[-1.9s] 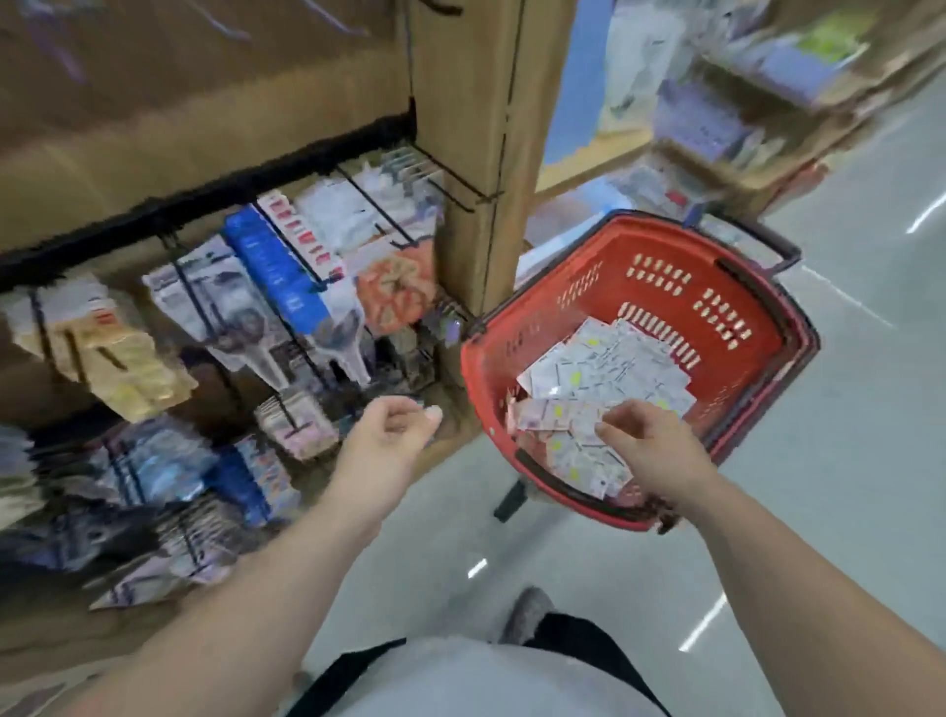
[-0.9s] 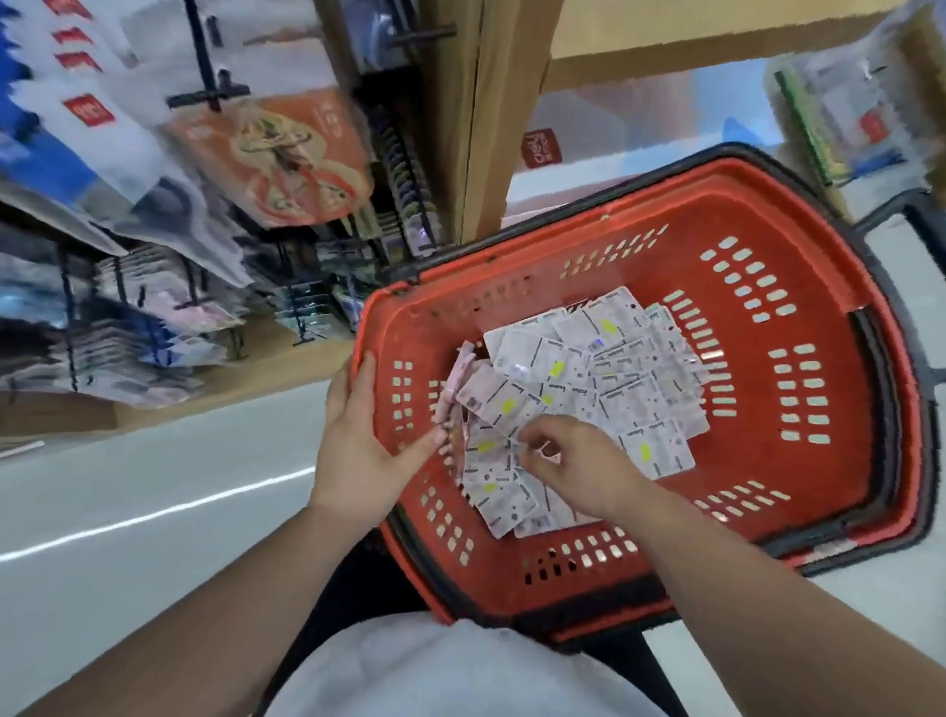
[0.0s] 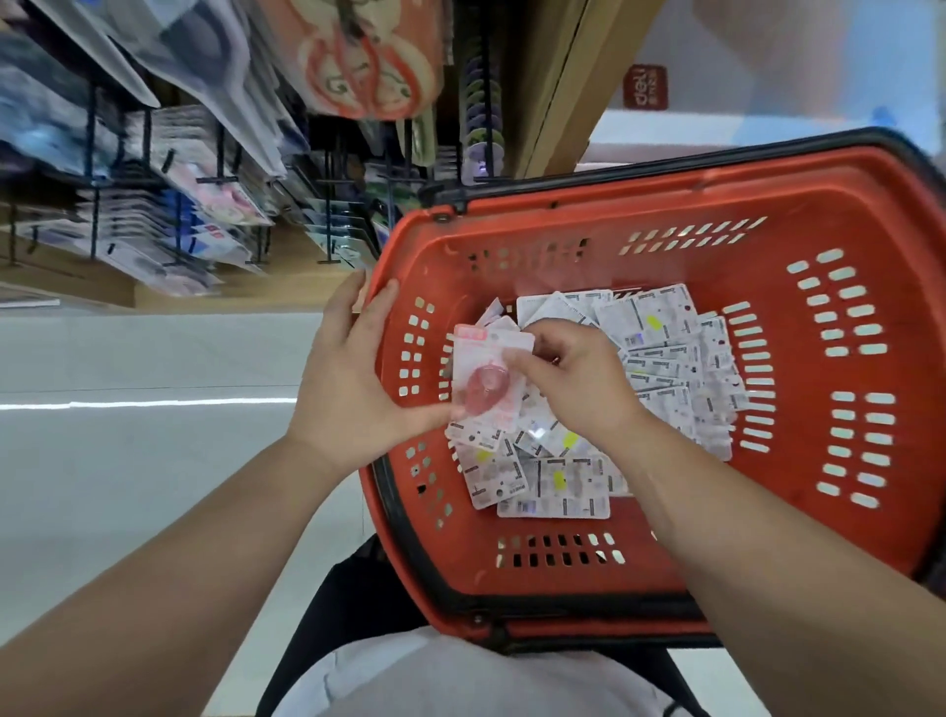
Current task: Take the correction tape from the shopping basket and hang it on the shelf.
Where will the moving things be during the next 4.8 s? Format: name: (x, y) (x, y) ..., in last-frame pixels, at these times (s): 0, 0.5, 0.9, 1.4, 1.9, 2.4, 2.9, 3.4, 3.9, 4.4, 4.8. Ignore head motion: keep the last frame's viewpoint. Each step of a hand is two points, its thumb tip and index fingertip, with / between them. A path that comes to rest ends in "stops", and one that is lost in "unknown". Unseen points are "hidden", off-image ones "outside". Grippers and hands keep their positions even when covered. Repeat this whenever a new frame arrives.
pink correction tape pack: (488, 380) (468, 422) (420, 456) (430, 427) (455, 373) (311, 385) (343, 354) hidden hidden hidden hidden
green correction tape pack: hidden hidden (540, 467) (561, 450) (501, 428) (378, 429) (406, 408) (397, 403) (258, 433) (299, 411) (401, 406)
green correction tape pack: hidden hidden hidden hidden hidden (513, 358) (553, 396) (460, 447) (336, 456) (379, 433) (414, 410)
green correction tape pack: hidden hidden hidden hidden hidden hidden hidden hidden (479, 396) (498, 393) (491, 465)
left hand: (469, 411)/(388, 280) (492, 417)/(478, 387) (440, 441)/(420, 419) (453, 416)/(432, 386) (521, 426)/(495, 387) (391, 421)/(368, 394) (425, 396)/(397, 369) (482, 451)/(452, 392) (349, 465)/(323, 421) (398, 435)/(338, 388) (518, 457)/(443, 387)
right hand: (509, 355)/(517, 364) (555, 387)/(551, 399) (586, 449)/(558, 443) (571, 414)/(580, 415) (515, 358)/(525, 368) (538, 400)/(530, 350) (562, 340)/(572, 358) (470, 343)/(485, 374) (488, 424)/(471, 386) (498, 339)/(505, 377) (495, 386)/(529, 446)

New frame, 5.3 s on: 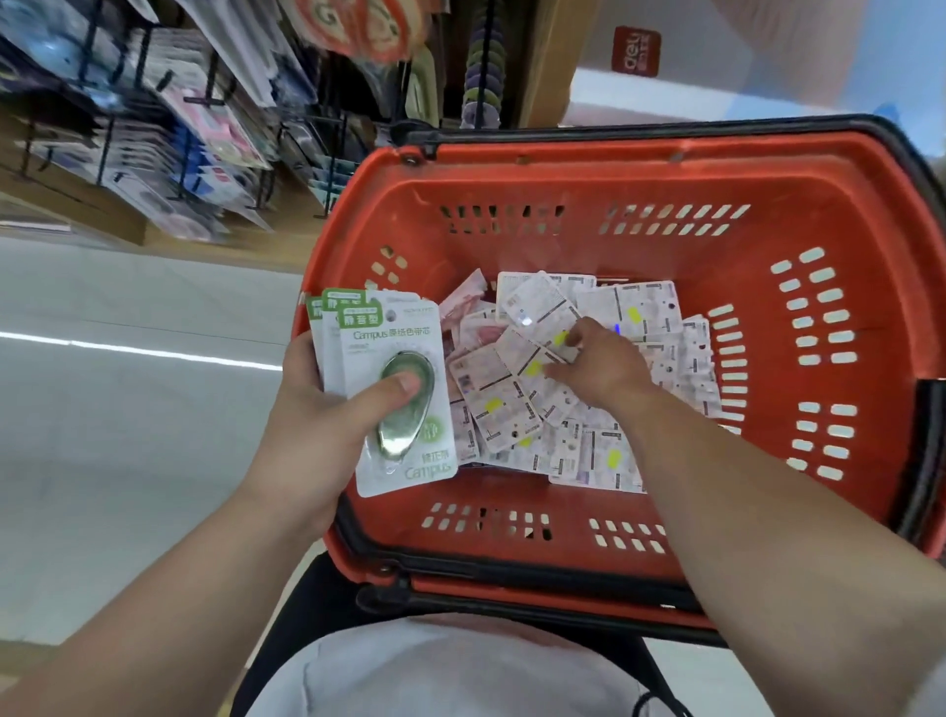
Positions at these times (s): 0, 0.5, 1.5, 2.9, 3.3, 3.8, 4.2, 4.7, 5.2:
green correction tape pack: (535, 370) (525, 368) (602, 417) (597, 500) (492, 595) hidden hidden hidden hidden
pink correction tape pack: hidden hidden hidden (667, 363) (639, 400) outside outside hidden hidden
left hand: (418, 386)/(367, 324) (432, 400)/(364, 330) (582, 406)/(526, 323) (558, 415)/(465, 313) (486, 433)/(389, 321) outside unknown
right hand: (542, 369)/(568, 348) (552, 382)/(535, 352) (587, 332)/(607, 371) (682, 347)/(697, 350) (668, 262)/(634, 272) outside outside unknown

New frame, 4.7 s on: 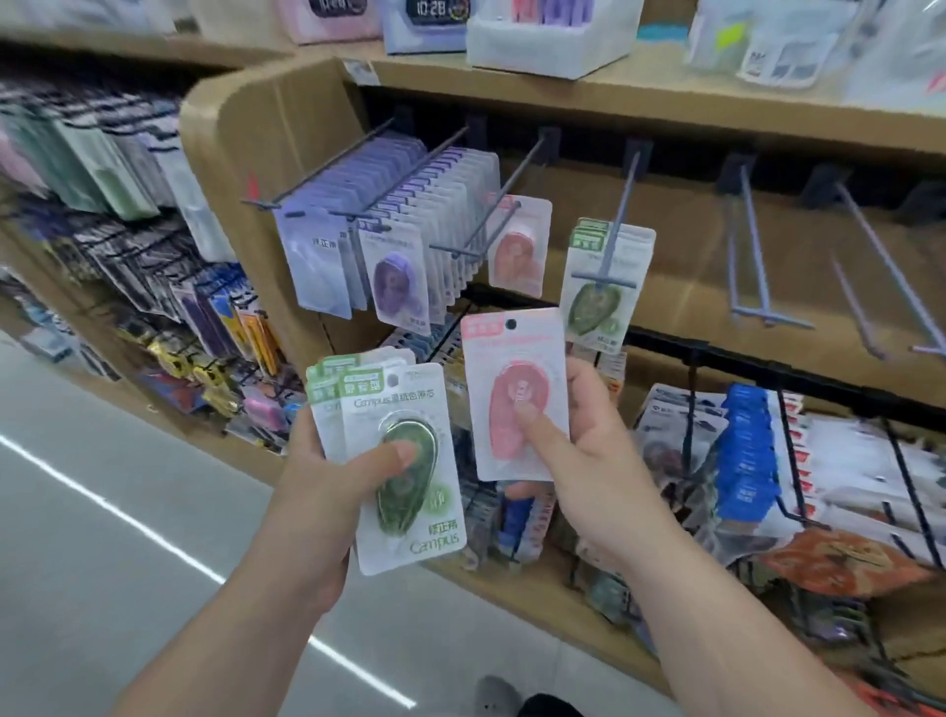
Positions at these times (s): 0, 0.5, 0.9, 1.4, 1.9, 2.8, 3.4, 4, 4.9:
green correction tape pack: hidden hidden hidden hidden (377, 346) (468, 375) (485, 368) (578, 367) (593, 319)
green correction tape pack: (402, 467) (376, 364) (329, 352) (308, 332) (390, 331) (572, 324) (561, 248) (561, 248) hidden
pink correction tape pack: (516, 393) (476, 319) (475, 296) (497, 249) stops
left hand: (409, 459)/(377, 393) (395, 374)/(370, 323) (368, 370)/(363, 316) (357, 356)/(361, 306) (417, 363)/(428, 325) (493, 378)/(483, 332) (510, 374)/(502, 328) (495, 358)/(497, 309) (493, 368)/(488, 311)
right hand: (520, 399)/(526, 368) (482, 331)/(490, 306) (482, 293)/(486, 301) (497, 320)/(502, 333) (434, 380)/(445, 366) (583, 358)/(589, 347) (535, 381)/(557, 366) (573, 398)/(588, 375) (588, 342)/(594, 339)

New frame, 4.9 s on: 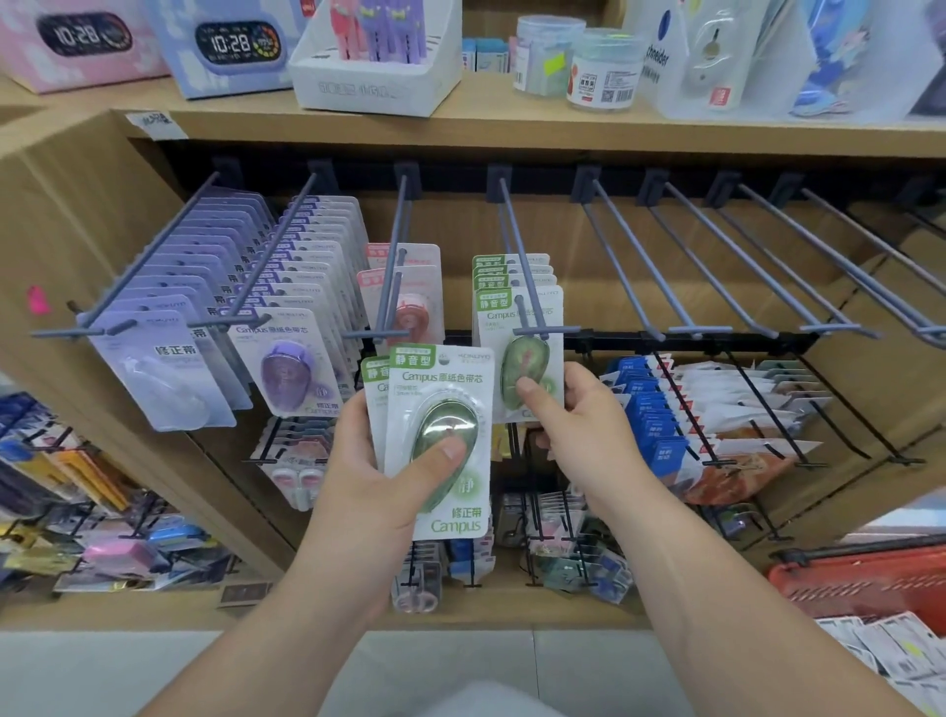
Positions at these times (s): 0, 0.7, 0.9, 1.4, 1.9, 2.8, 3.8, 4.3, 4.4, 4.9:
pink correction tape pack: hidden hidden hidden (380, 399) (390, 407) (384, 426) (408, 353) (409, 329) (408, 326) (395, 316)
green correction tape pack: hidden hidden (397, 387) (443, 449) (453, 446) (537, 410) (544, 402) (526, 377) (524, 367) (504, 360)
green correction tape pack: (439, 441) (503, 436) (536, 429) (534, 400) (524, 352) hidden hidden hidden hidden hidden
green correction tape pack: (522, 355) (519, 320) (519, 320) hidden hidden hidden hidden hidden hidden hidden
left hand: (460, 451)/(423, 383) (456, 434)/(457, 393) (454, 442)/(446, 399) (447, 442)/(427, 406) (463, 450)/(428, 396) (382, 420)/(379, 388) (400, 341)/(408, 345) (398, 328)/(408, 342) (397, 325)/(406, 338) (484, 472)/(475, 480)
right hand: (523, 378)/(525, 371) (522, 450)/(516, 435) (555, 440)/(547, 421) (553, 415)/(551, 403) (550, 387)/(570, 382) (551, 421)/(543, 398) (556, 420)/(550, 402) (540, 386)/(536, 382) (536, 374)/(533, 370) (632, 480)/(637, 478)

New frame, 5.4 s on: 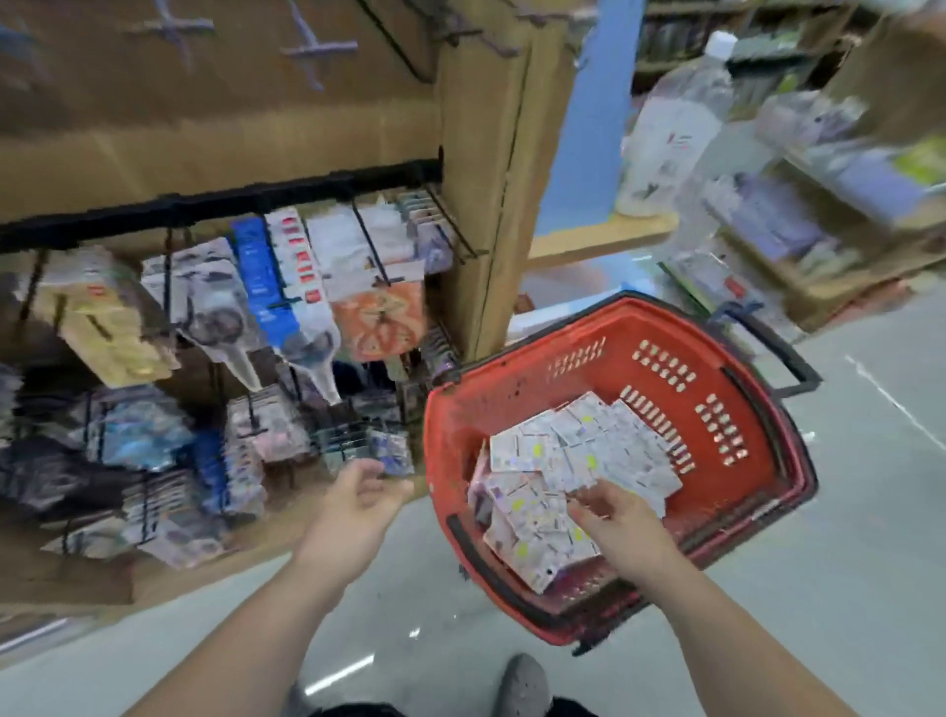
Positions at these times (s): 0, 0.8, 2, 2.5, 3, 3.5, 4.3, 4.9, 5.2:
green correction tape pack: hidden hidden (503, 504) (524, 464) (501, 489) (513, 472) (546, 431) (503, 452) (490, 455)
pink correction tape pack: hidden hidden hidden hidden (515, 455) (545, 434) (591, 460) (539, 491) (527, 493)
left hand: (410, 480)/(391, 474) (483, 484)/(453, 435) (488, 492)/(426, 483) (566, 480)/(498, 448) (516, 493)/(501, 468) (525, 484)/(510, 466) (596, 449)/(567, 436) (552, 491)/(525, 470) (541, 491)/(512, 473)
right hand: (568, 506)/(578, 507) (571, 484)/(576, 484) (505, 490)/(518, 497) (526, 458)/(538, 460) (544, 481)/(519, 439) (558, 422)/(568, 426) (573, 422)/(578, 434) (588, 459)/(574, 439) (572, 448)/(552, 456)

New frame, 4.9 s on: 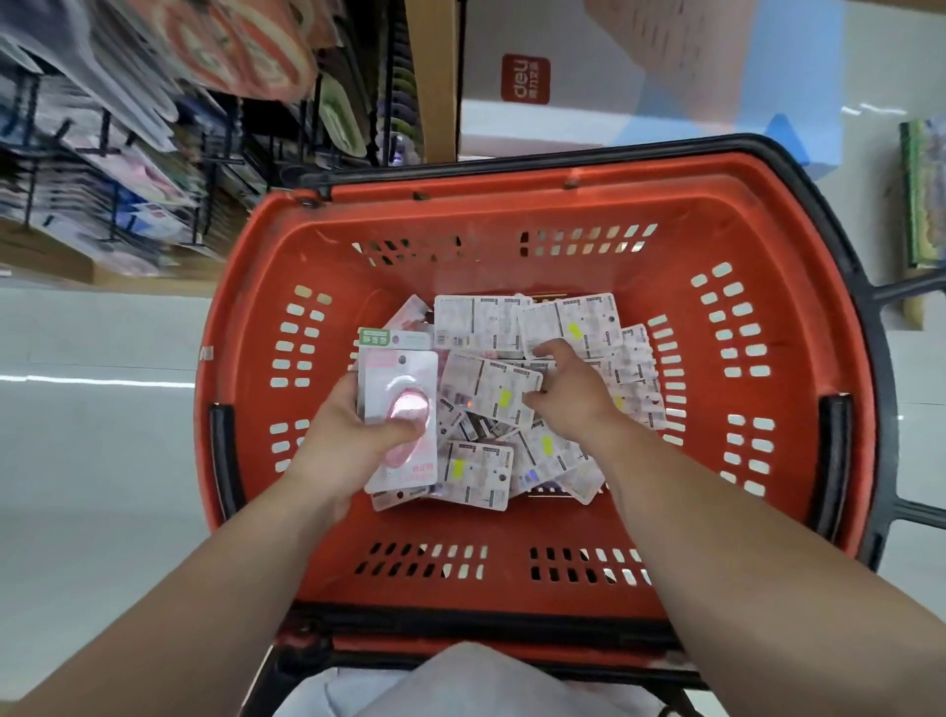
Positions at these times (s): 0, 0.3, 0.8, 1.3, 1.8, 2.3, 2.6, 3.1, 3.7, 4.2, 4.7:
green correction tape pack: (378, 340) (357, 336) (344, 329) (421, 322) (384, 317) (373, 301) (409, 323) hidden hidden hidden hidden
pink correction tape pack: (401, 418) (383, 413) (375, 409) (412, 355) (380, 348) (372, 335) (411, 361) hidden hidden hidden hidden
pink correction tape pack: (491, 389) (460, 376) (489, 386) (452, 400) (419, 389) (417, 377) (460, 408) (456, 407) (399, 321) (385, 335) hidden
green correction tape pack: (571, 325) (571, 325) (571, 325) (571, 325) (566, 322) (534, 365) (530, 379) (513, 388) (430, 398) (403, 415) (469, 426)
white-backed correction tape pack: hidden hidden hidden hidden (526, 383) hidden hidden hidden (529, 387) (521, 367) (531, 353)
left hand: (420, 426)/(400, 379) (404, 419)/(379, 375) (395, 406)/(370, 355) (481, 402)/(441, 341) (439, 388)/(397, 341) (436, 374)/(391, 328) (484, 408)/(429, 340) (474, 393)/(455, 345) (458, 394)/(420, 350) (425, 415)/(385, 363) (491, 413)/(450, 342)
right hand: (528, 394)/(531, 355) (505, 374)/(473, 370) (486, 349)/(496, 352) (487, 323)/(493, 349) (573, 339)/(628, 325) (576, 333)/(586, 362) (530, 350)/(512, 385) (503, 392)/(518, 344) (568, 367)/(592, 366) (552, 356)/(549, 360) (557, 374)/(536, 355)

